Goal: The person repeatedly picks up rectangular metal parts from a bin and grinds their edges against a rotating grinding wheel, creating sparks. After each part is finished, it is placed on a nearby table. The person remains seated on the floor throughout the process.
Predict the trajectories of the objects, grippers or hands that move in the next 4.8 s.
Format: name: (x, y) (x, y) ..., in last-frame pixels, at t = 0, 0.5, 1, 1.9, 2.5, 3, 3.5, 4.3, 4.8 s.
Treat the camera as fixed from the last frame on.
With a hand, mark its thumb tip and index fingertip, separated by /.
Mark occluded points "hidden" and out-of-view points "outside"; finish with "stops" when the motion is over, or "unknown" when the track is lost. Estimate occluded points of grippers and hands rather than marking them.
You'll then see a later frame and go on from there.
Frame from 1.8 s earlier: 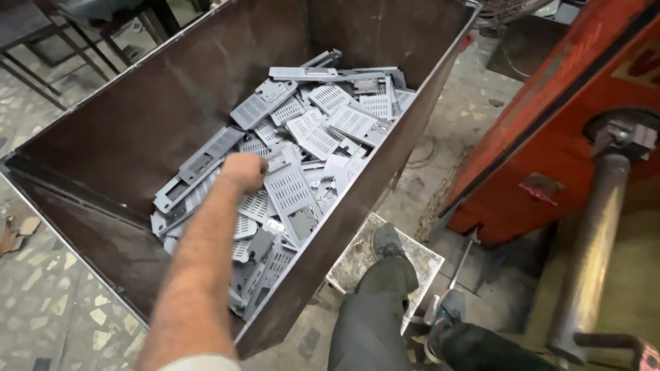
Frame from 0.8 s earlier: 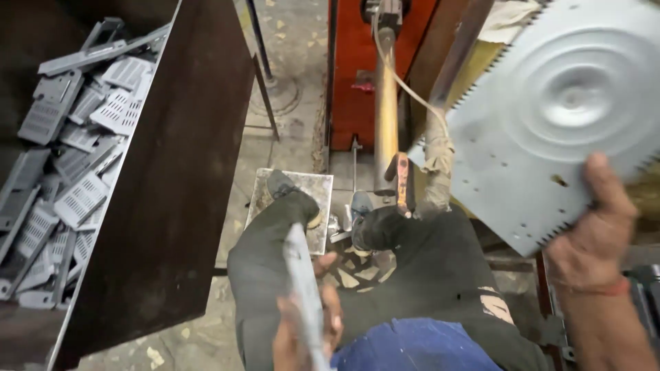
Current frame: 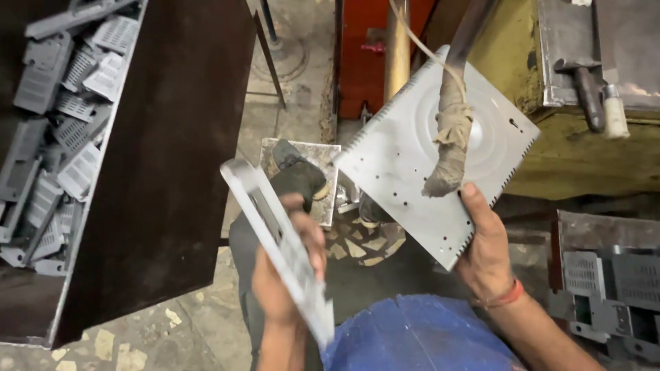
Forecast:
vented metal end panel: (280, 247) (368, 226) (370, 208) (373, 137) (379, 136) (380, 213) hidden hidden (395, 197)
metal casing with circular embossing: (438, 155) (454, 160) (459, 163) (466, 105) (478, 109) (432, 123) (484, 117) (477, 128) (463, 112)
left hand: (270, 224)/(306, 196) (340, 212)/(352, 198) (347, 190)/(357, 178) (409, 181)/(347, 109) (412, 180)/(356, 109) (348, 196)/(342, 152) (386, 189)/(406, 147) (378, 188)/(396, 149) (364, 197)/(367, 142)
right hand: (471, 187)/(446, 172) (464, 203)/(449, 187) (455, 207)/(448, 186) (462, 140)/(446, 132) (477, 152)/(453, 154) (490, 142)/(464, 136) (540, 110)/(520, 105) (532, 120)/(507, 94) (513, 122)/(482, 109)

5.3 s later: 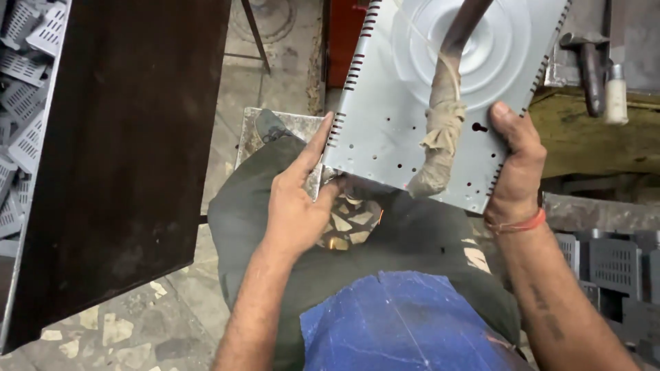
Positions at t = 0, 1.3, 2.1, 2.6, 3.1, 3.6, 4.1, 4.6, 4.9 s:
vented metal end panel: (371, 188) (374, 191) (377, 175) (384, 169) (389, 172) (385, 189) (381, 184) (384, 172) (389, 173)
metal casing with circular embossing: (443, 88) (409, 124) (492, 162) (471, 165) (469, 168) (501, 182) (500, 177) (504, 163) (509, 156)
left hand: (338, 186)/(329, 115) (379, 174)/(342, 106) (398, 204)/(389, 129) (400, 187)/(390, 121) (404, 195)/(391, 121) (401, 225)/(398, 146) (399, 219)/(401, 147) (399, 210)/(399, 133) (404, 207)/(400, 127)
right hand: (495, 111)/(468, 96) (443, 163)/(421, 156) (432, 220)/(435, 166) (421, 204)/(417, 159) (425, 215)/(411, 164) (440, 232)/(440, 178) (440, 228)/(438, 175) (442, 218)/(437, 168) (449, 213)/(439, 164)

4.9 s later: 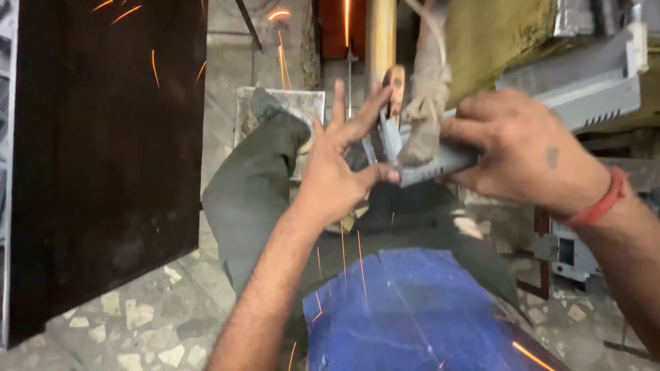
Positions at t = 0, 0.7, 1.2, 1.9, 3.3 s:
vented metal end panel: (384, 142) (379, 180) (382, 239) (410, 174) (420, 133)
metal casing with circular embossing: (516, 111) (519, 154) (409, 273) (293, 129) (306, 77)
left hand: (403, 178)/(392, 90) (343, 172)/(340, 121) (285, 302)/(288, 280) (376, 145)/(351, 141) (383, 106)/(355, 96)
right hand: (451, 180)/(438, 127) (468, 218)/(453, 167) (530, 270)/(497, 165) (403, 193)/(417, 144) (421, 137)/(424, 116)

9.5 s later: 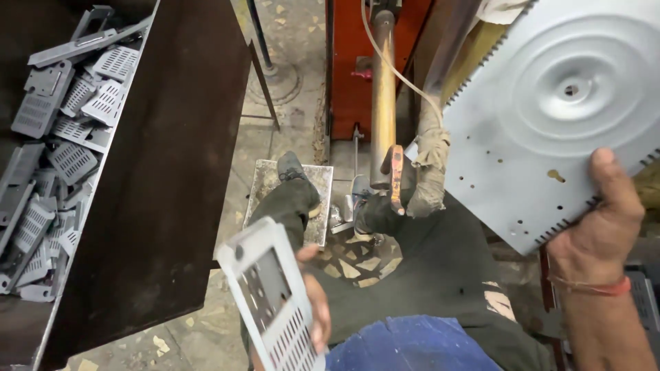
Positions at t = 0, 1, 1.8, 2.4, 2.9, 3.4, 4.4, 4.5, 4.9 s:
vented metal end panel: (273, 304) (372, 253) (363, 258) (371, 251) (359, 224) (368, 174) (383, 169) (380, 169) hidden
metal casing with circular embossing: (552, 118) (439, 189) (445, 190) (448, 197) (434, 169) (452, 143) (463, 153) (463, 153) (438, 159)
left hand: (276, 300)/(310, 246) (334, 236)/(346, 221) (329, 241)/(343, 221) (345, 226)/(331, 203) (386, 241)/(316, 178) (399, 206)/(335, 135) (407, 206)/(350, 129) (408, 205)/(348, 126) (348, 198)/(309, 150)
right hand: (599, 154)/(591, 110) (464, 226)/(438, 219) (466, 235)/(443, 223) (455, 242)/(435, 225) (449, 209)/(427, 201) (466, 174)/(440, 161) (477, 181)/(446, 178) (473, 178)/(445, 177) (497, 167)/(467, 152)

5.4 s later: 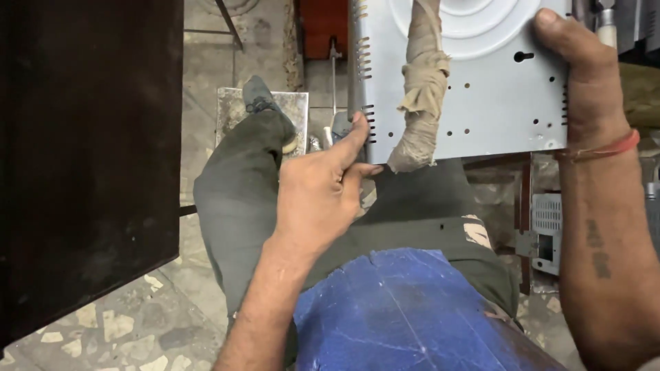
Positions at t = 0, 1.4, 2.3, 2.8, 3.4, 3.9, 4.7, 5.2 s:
vented metal end panel: hidden (365, 177) (317, 161) (331, 159) (343, 152) (342, 147) (353, 146) (353, 135)
metal casing with circular embossing: (462, 62) (410, 46) (362, 45) (348, 46) (391, 91) (456, 125) (475, 109) (475, 93)
left hand: (352, 163)/(364, 113) (308, 162)/(303, 116) (263, 145)/(243, 98) (255, 135)/(234, 93) (339, 140)/(311, 86) (367, 173)/(346, 90) (375, 180)/(357, 87) (369, 165)/(345, 76)
right hand: (549, 23)/(518, 13) (490, 31)/(450, 21) (441, 40)/(413, 48) (430, 56)/(416, 42) (403, 131)/(441, 57) (402, 186)/(392, 124) (423, 176)/(410, 125) (424, 159)/(408, 115)

